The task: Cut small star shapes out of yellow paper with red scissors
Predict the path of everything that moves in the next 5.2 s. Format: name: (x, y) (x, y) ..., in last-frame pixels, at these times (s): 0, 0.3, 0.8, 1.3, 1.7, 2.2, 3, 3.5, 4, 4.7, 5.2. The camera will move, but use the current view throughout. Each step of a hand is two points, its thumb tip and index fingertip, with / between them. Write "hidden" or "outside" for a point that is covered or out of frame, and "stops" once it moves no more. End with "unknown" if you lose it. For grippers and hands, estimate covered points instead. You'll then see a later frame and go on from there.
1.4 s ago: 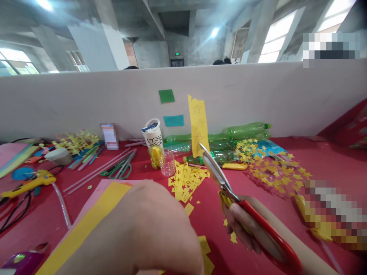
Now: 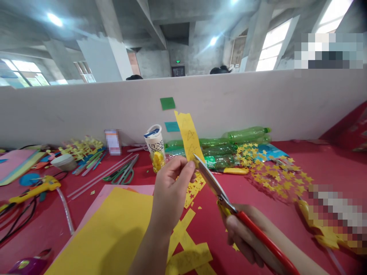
yellow paper strip with star outlines: (189, 137) (189, 136) (204, 135) (217, 158) (218, 175) (218, 178) (214, 176) (217, 163) (216, 152) (219, 154) (220, 172)
left hand: (192, 162)/(194, 179) (190, 162)/(193, 176) (190, 161)/(191, 180) (184, 160)/(188, 172) (184, 163)/(187, 174) (182, 165)/(184, 176) (181, 165)/(184, 177) (185, 165)/(187, 180) (191, 163)/(194, 177) (191, 163)/(195, 175) (188, 161)/(190, 169)
right hand: (222, 215)/(232, 238) (219, 216)/(234, 237) (219, 213)/(238, 235) (217, 217)/(233, 238) (226, 225)/(240, 241) (225, 229)/(242, 248) (224, 220)/(236, 242) (222, 228)/(236, 244) (222, 221)/(234, 244) (220, 219)/(232, 244) (219, 219)/(232, 239)

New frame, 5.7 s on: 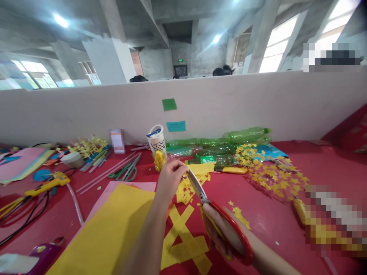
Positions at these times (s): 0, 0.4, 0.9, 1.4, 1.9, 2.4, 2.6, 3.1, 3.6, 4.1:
red-handled scissors: (213, 212) (207, 216) (219, 231) (227, 219) (229, 210) (227, 226) (227, 235) stops
yellow paper strip with star outlines: (201, 169) (197, 189) (184, 220) (208, 252) (207, 248) (202, 225) stops
small yellow paper star: hidden hidden hidden hidden (214, 219) (192, 201) stops
left hand: (188, 166)/(187, 172) (186, 186)/(184, 191) (180, 205)/(176, 209) (212, 231)/(210, 236) (213, 220)/(213, 230) (192, 203)/(193, 211) stops

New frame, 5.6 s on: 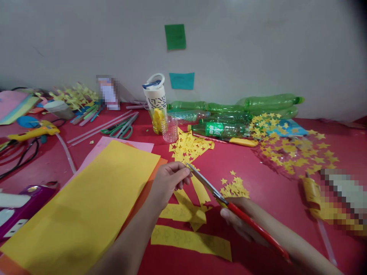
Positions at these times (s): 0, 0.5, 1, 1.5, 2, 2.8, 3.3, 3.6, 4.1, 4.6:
red-handled scissors: (227, 204) (226, 203) (226, 205) (225, 204) (224, 204) (258, 164) (279, 160) (284, 161) (289, 161) (291, 162)
pile of small yellow paper stars: (235, 189) (235, 189) (235, 189) (235, 189) (235, 189) (235, 189) (241, 192) (240, 177) (241, 174) (245, 176)
left hand: (188, 169)/(189, 177) (189, 169)/(190, 176) (191, 171)/(192, 182) (192, 170)/(193, 181) (192, 169)/(193, 181) (228, 189)/(227, 190) (248, 211)/(244, 169) (250, 186)/(246, 157) (251, 181)/(246, 152) (252, 193)/(250, 157)
right hand: (217, 208)/(233, 225) (216, 210)/(234, 225) (219, 212)/(235, 229) (216, 207)/(231, 227) (211, 205)/(226, 224) (250, 164)/(246, 179) (270, 157)/(259, 171) (274, 158)/(261, 170) (277, 157)/(264, 168) (278, 157)/(266, 167)

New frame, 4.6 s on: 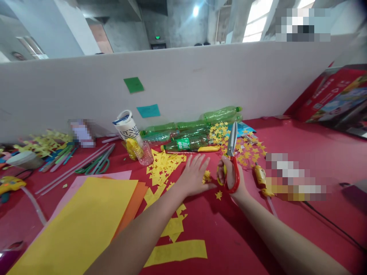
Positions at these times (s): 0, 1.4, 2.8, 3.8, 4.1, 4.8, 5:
red-handled scissors: (232, 157) (205, 178) (198, 190) (198, 187) (199, 196) (197, 204) (195, 204)
yellow paper strip with star outlines: hidden (169, 184) (171, 185) (151, 182) (142, 186) (145, 190) (143, 191)
pile of small yellow paper stars: (207, 177) (194, 178) stops
left hand: (217, 191)/(211, 161) (172, 183)/(175, 190) (178, 192)/(177, 198) (167, 182)/(173, 189) (161, 182)/(166, 186) (163, 184)/(170, 194) (162, 185)/(169, 191)
right hand: (223, 156)/(219, 166) (195, 184)/(201, 193) (185, 195)/(190, 202) (189, 196)/(201, 201) (191, 206)/(205, 209) (188, 217)/(205, 217) (187, 216)/(203, 221)

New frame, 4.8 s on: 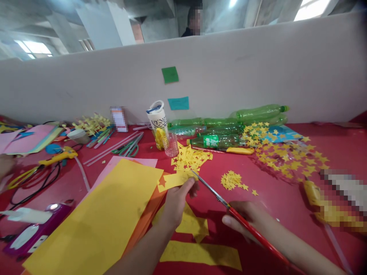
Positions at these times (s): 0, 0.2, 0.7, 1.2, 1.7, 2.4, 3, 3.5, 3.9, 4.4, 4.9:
yellow paper strip with star outlines: (177, 180) (175, 181) (173, 180) (172, 179) (172, 175) (173, 176) (172, 177) (171, 190) stops
right hand: (220, 221)/(239, 227) (221, 220)/(239, 231) (223, 219)/(241, 232) (222, 215)/(241, 235) (223, 216)/(241, 235) (219, 219)/(240, 234) (220, 222)/(240, 231) (220, 221)/(235, 240) unknown

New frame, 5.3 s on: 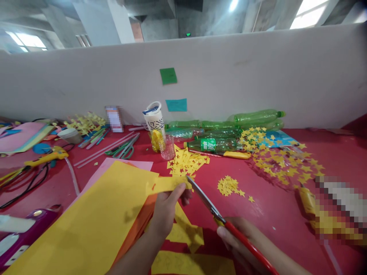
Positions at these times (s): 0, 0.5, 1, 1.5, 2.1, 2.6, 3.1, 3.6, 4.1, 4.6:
yellow paper strip with star outlines: (167, 184) (171, 164) (174, 164) (177, 163) (182, 162) (184, 163) (183, 162) (181, 165) (170, 175) (169, 177)
left hand: (184, 183)/(190, 196) (177, 178)/(179, 188) (178, 178)/(180, 189) (181, 182)/(184, 190) (181, 181)/(185, 191) (182, 181)/(185, 191) (182, 182)/(184, 192) (181, 180)/(179, 189) (184, 185)/(187, 193) (187, 186)/(190, 198)
right hand: (215, 224)/(232, 245) (214, 233)/(233, 249) (215, 229)/(232, 246) (212, 229)/(231, 250) (216, 235)/(232, 249) (215, 229)/(234, 247) (214, 230)/(233, 249) (215, 227)/(233, 244) (216, 233)/(230, 252) (217, 228)/(232, 251)

